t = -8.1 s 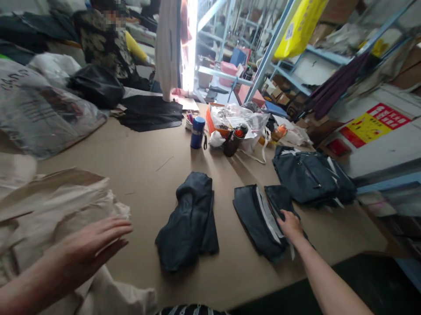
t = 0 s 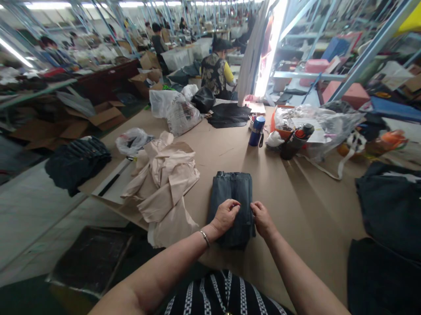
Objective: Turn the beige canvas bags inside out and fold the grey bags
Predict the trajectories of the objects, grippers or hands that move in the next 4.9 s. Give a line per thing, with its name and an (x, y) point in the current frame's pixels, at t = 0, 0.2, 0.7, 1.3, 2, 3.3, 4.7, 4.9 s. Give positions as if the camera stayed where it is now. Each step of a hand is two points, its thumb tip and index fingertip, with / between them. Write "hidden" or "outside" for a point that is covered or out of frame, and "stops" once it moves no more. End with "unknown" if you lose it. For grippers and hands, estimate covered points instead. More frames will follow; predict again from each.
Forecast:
dark grey zippered bag: (233, 208) (238, 209) (241, 218) (244, 207) (251, 232) (267, 228) (298, 247) (298, 247)
left hand: (238, 207)/(240, 207) (242, 203)/(242, 206) (242, 208)/(239, 208) (214, 177)/(216, 177) (240, 204)/(243, 205) (233, 189)/(236, 195) (210, 208)/(209, 210) (199, 203)/(199, 204)
right hand: (250, 204)/(252, 210) (245, 210)/(248, 214) (257, 206)/(249, 195) (263, 192)/(260, 192) (246, 220)/(245, 200) unknown

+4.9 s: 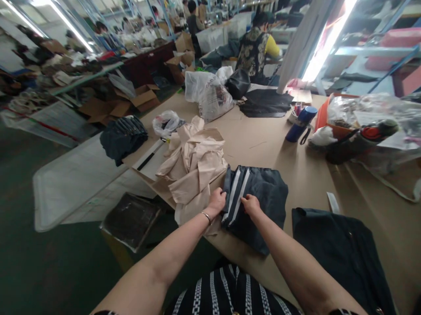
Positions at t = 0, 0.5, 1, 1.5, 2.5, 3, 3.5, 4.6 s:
dark grey zippered bag: (260, 206) (260, 200) (294, 237) (281, 217) (312, 229) (293, 239) hidden (359, 286)
dark grey zippered bag: (230, 192) (231, 192) (231, 192) (231, 192) (231, 192) (231, 192) (243, 203) (273, 196)
left hand: (224, 193)/(224, 194) (256, 215)/(253, 194) (277, 215)/(284, 209) (284, 199)/(285, 199) (266, 196)/(271, 200) (341, 201)/(337, 192) (235, 203)/(231, 198) (270, 198)/(268, 198)
right hand: (240, 196)/(242, 197) (255, 196)/(257, 199) (311, 210)/(309, 215) (277, 217)/(280, 212) (310, 245)/(331, 257) (353, 219)/(345, 215) unknown

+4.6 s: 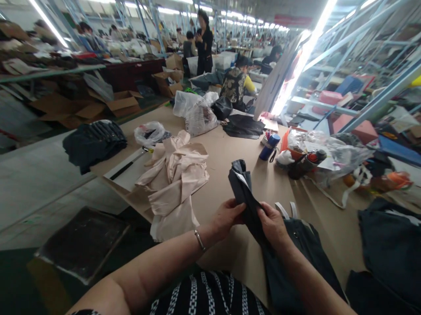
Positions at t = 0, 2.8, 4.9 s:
dark grey fabric bag: (375, 296) (375, 296) outside
dark grey zippered bag: (247, 201) (282, 234) (420, 249)
left hand: (246, 205)/(244, 206) (267, 190)/(266, 186) outside/(351, 304)
right hand: (256, 205)/(253, 209) (321, 228)/(312, 226) outside

